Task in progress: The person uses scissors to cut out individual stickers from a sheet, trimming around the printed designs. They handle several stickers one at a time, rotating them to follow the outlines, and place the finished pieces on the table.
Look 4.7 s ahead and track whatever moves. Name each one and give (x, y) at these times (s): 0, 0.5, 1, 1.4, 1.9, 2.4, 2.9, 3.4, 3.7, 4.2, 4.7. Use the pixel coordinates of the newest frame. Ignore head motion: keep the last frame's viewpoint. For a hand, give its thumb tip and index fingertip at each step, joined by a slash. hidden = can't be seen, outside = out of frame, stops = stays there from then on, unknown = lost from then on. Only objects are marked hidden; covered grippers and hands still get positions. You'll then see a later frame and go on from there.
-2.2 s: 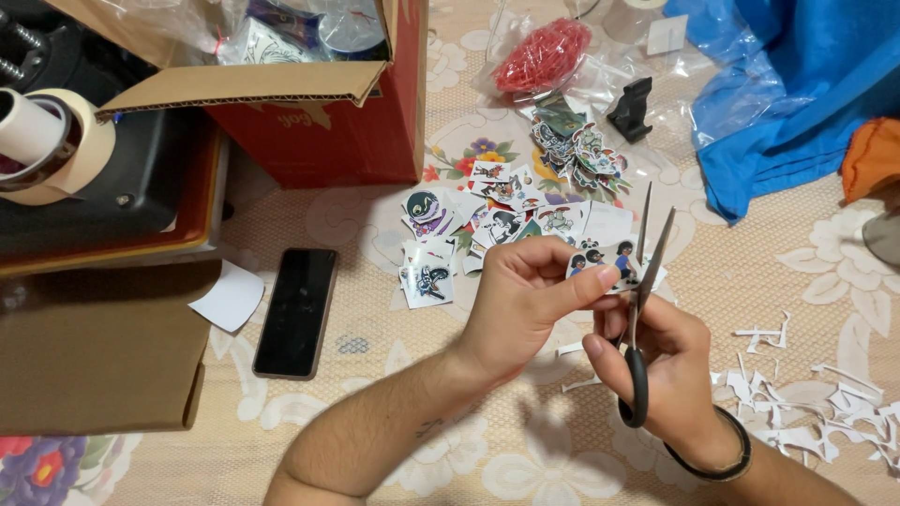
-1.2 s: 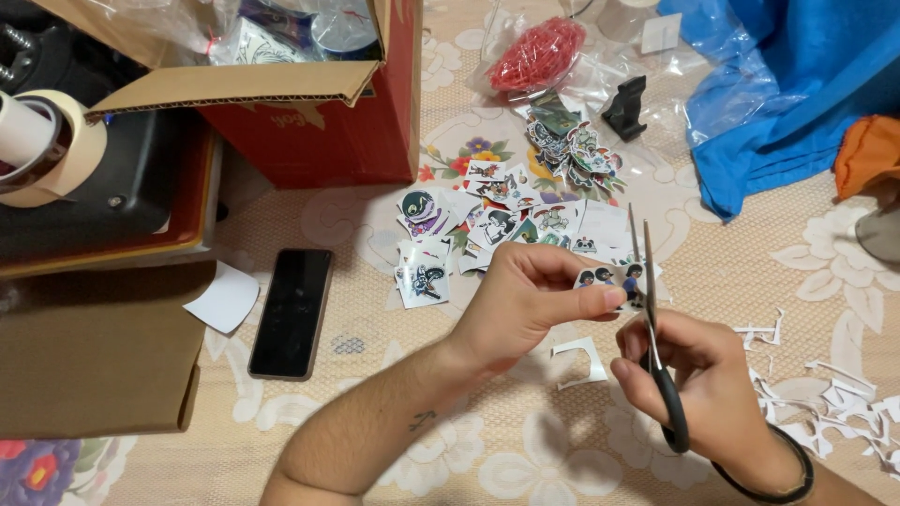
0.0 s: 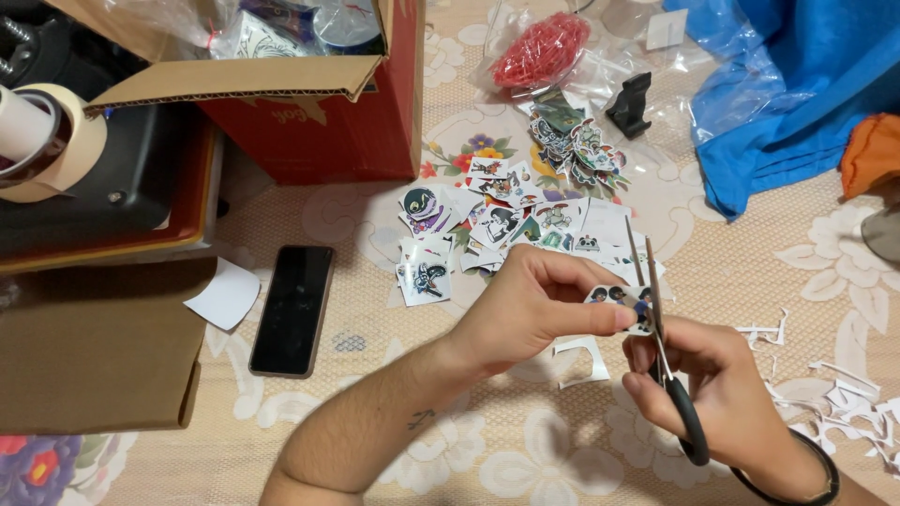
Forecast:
black-handled scissors: (658, 339) (659, 338) (658, 328) (660, 322) (660, 317) (657, 324) (654, 326) (657, 332) (659, 338) (658, 343) (657, 349)
sticker with blue-shirted figures: (622, 308) (623, 315) (623, 312) (629, 309) (634, 310) (625, 318) (622, 318) (621, 318) (618, 315) (612, 307) (605, 288)
left hand: (629, 321)/(631, 302) (631, 299)/(634, 296) (632, 295)/(636, 290) (634, 295)/(634, 292) (635, 294)/(634, 293) (632, 302)/(628, 295) (629, 303)/(624, 296) (632, 302)/(625, 299) (630, 301)/(626, 295) (629, 296)/(625, 291) (626, 287)/(632, 283)
right hand: (628, 375)/(643, 375) (624, 376)/(636, 373) (614, 362)/(632, 366) (618, 357)/(619, 324) (620, 351)/(623, 329) (620, 359)/(622, 326) (618, 358)/(625, 349) (624, 364)/(638, 369) (629, 370)/(646, 377) (627, 379)/(646, 387) (627, 383)/(648, 394)

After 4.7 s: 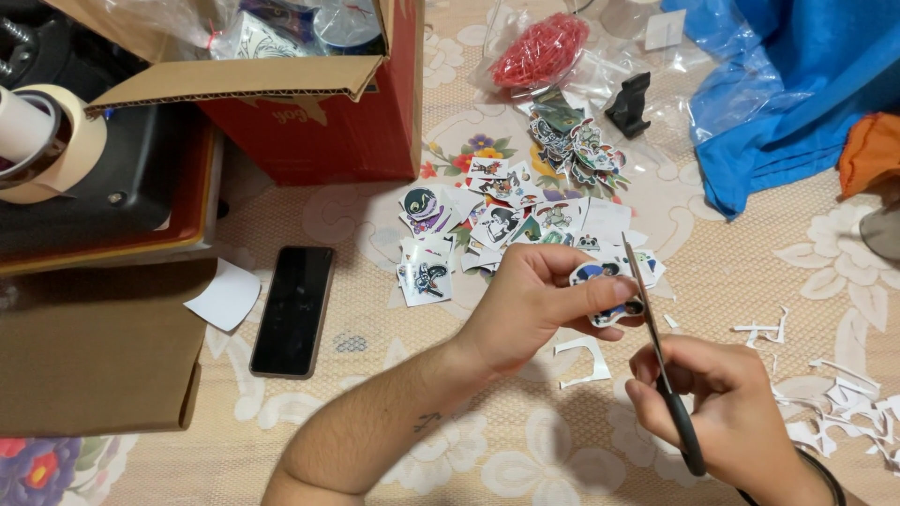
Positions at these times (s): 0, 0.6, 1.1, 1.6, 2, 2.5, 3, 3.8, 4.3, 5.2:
black-handled scissors: (658, 351) (666, 343) (671, 339) (723, 217) (703, 179) (644, 126) (623, 341) (606, 351) (555, 309) (554, 324)
sticker with blue-shirted figures: (607, 292) (621, 285) (620, 283) (637, 246) (632, 198) (597, 146) (606, 167) (606, 167) hidden hidden
round purple and dark green sticker: (420, 204) (420, 204) (420, 204) (420, 204) (420, 204) (420, 204) (420, 204) (420, 204) (420, 204) (415, 223)
left hand: (627, 290)/(633, 286) (628, 287)/(598, 313) (627, 284)/(616, 288) (610, 258)/(619, 260) (557, 277)/(565, 281) (552, 286)/(554, 292) (575, 333)/(587, 296) (583, 326)/(614, 338) (559, 290)/(581, 315) (556, 292)/(561, 305)
right hand: (629, 386)/(650, 396) (632, 377)/(653, 389) (636, 372)/(656, 380) (651, 250)/(677, 250) (648, 198)/(666, 198) (610, 146)/(624, 143) (594, 372)/(607, 375) (597, 388)/(579, 382) (568, 419)/(564, 356) (443, 246)/(424, 224)

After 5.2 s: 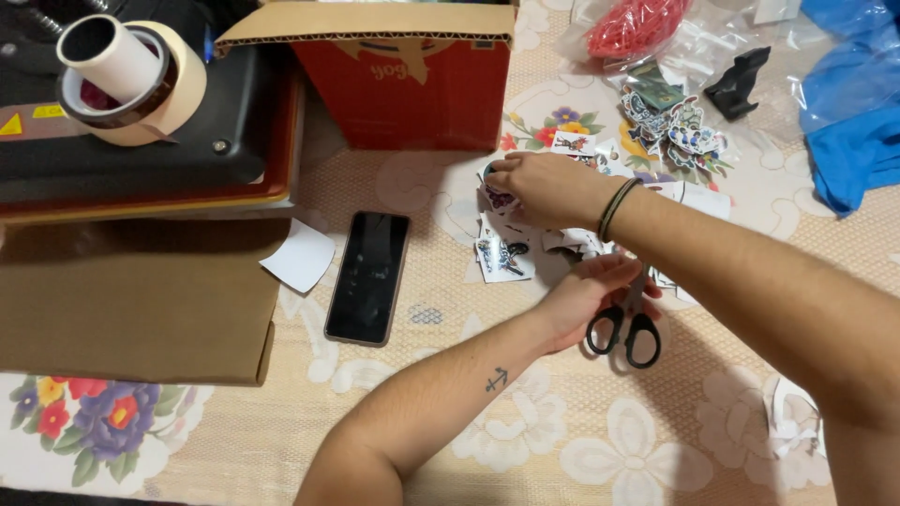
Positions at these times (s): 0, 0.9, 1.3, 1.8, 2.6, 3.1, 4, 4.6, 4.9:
black-handled scissors: (633, 298) (632, 303) (624, 285) (609, 271) (886, 175) outside (726, 251) stops
round purple and dark green sticker: (496, 180) (639, 267) (614, 254) (607, 241) (728, 193) (734, 220) (710, 208) (708, 205) (708, 200)
left hand: (639, 265)/(642, 279) (632, 242)/(651, 267) (630, 246)/(636, 260) (612, 234)/(625, 246) (727, 199)/(739, 181) (770, 233)/(774, 215) (731, 214)/(724, 234) (733, 212)/(725, 222) (734, 210)/(727, 207)
right hand: (513, 210)/(493, 186) (654, 280)/(655, 289) (633, 302)/(657, 255) (606, 319)/(606, 266) (771, 203)/(819, 182) (778, 227)/(822, 198) (664, 288)/(684, 292) stops

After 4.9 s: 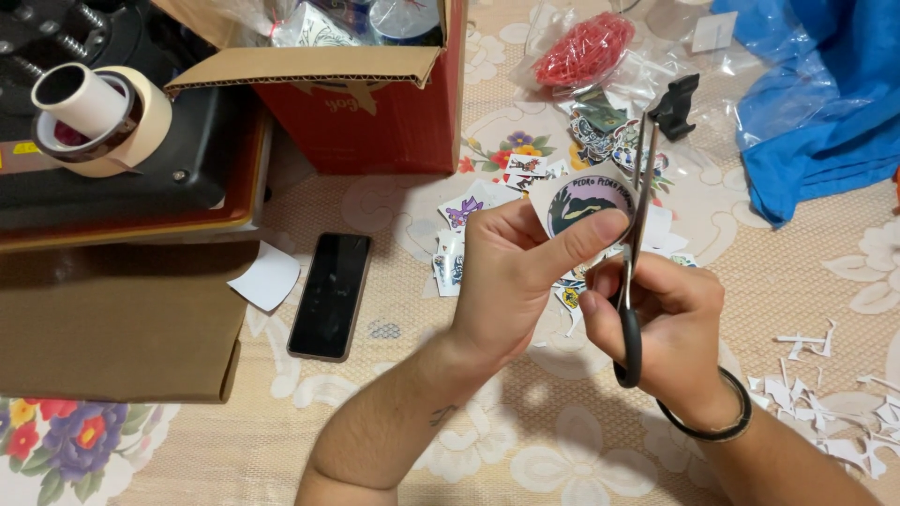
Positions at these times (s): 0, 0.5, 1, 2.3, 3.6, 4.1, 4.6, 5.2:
black-handled scissors: (633, 253) (637, 257) (635, 257) (635, 262) (634, 281) (644, 264) (634, 256) (637, 271)
round purple and dark green sticker: (589, 212) (596, 227) (588, 228) (586, 234) (576, 247) (586, 226) (583, 236) (581, 242)
left hand: (613, 220)/(609, 218) (619, 229)/(604, 254) (613, 229)/(607, 249) (610, 237)/(602, 251) (600, 260)/(604, 240) (606, 233)/(605, 231) (608, 236)/(609, 247) (599, 248)/(606, 229)
right hand: (583, 292)/(600, 303) (590, 293)/(601, 294) (587, 297)/(604, 301) (590, 305)/(605, 302) (602, 331)/(625, 340) (603, 312)/(620, 323) (593, 301)/(608, 296) (603, 314)/(618, 315)

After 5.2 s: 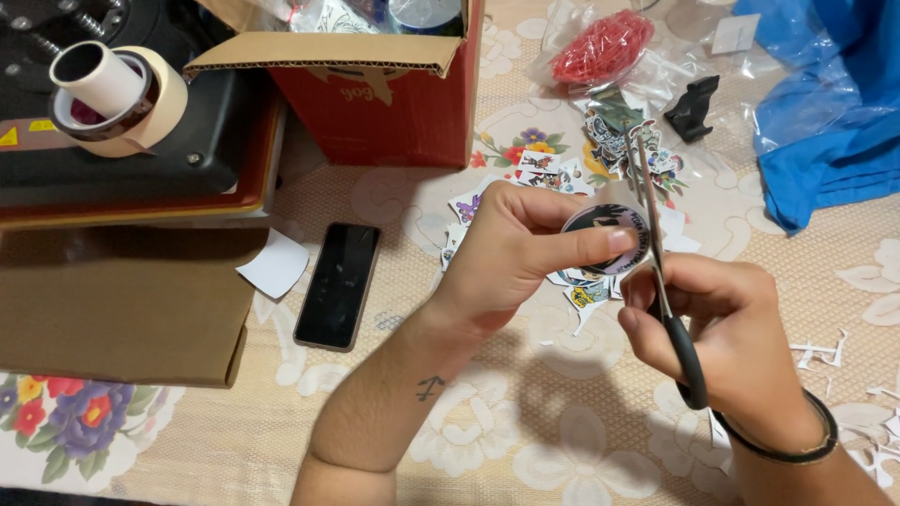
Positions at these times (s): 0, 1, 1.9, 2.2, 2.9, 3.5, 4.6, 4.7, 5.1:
black-handled scissors: (658, 270) (654, 253) (649, 255) (647, 255) (649, 262) (655, 266) (646, 257) (647, 258) (652, 268)
round purple and dark green sticker: (606, 238) (604, 212) (602, 228) (600, 229) (596, 232) (596, 232) (594, 234) (592, 234) (591, 241)
left hand: (625, 244)/(632, 226) (616, 212)/(618, 212) (622, 225)/(621, 226) (619, 224)/(620, 226) (615, 231)/(621, 213) (617, 235)/(616, 227) (616, 231)/(620, 214) (614, 233)/(624, 206) (614, 241)/(626, 212)
right hand: (622, 313)/(637, 314) (614, 299)/(628, 306) (609, 296)/(623, 297) (608, 299)/(625, 301) (616, 308)/(632, 312) (624, 317)/(643, 321) (614, 307)/(630, 308) (615, 307)/(630, 308) (624, 318)/(644, 326)

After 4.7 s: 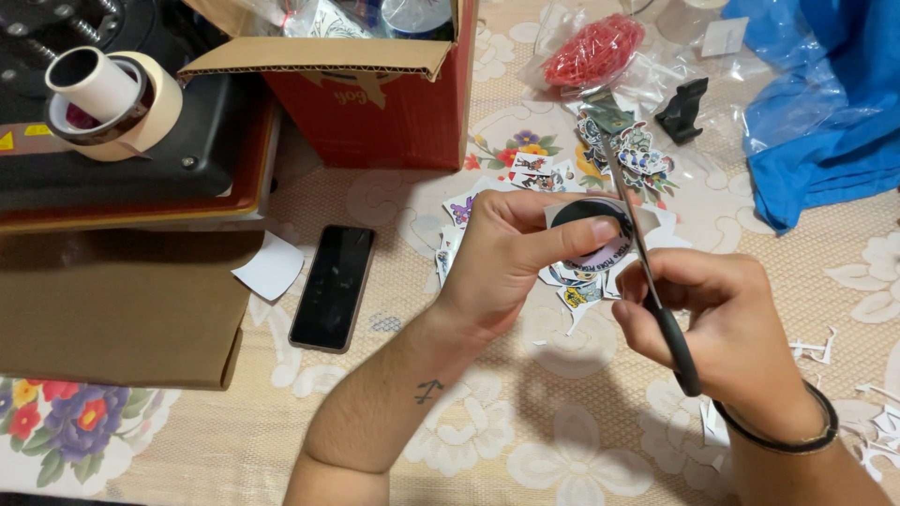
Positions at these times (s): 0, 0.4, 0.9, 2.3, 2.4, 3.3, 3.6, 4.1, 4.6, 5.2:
right hand: (613, 308)/(628, 309) (622, 318)/(642, 326) (618, 314)/(635, 316) (621, 322)/(638, 329) (623, 325)/(640, 334) (615, 310)/(630, 313) (618, 314)/(633, 319) (633, 322)/(648, 329) stops

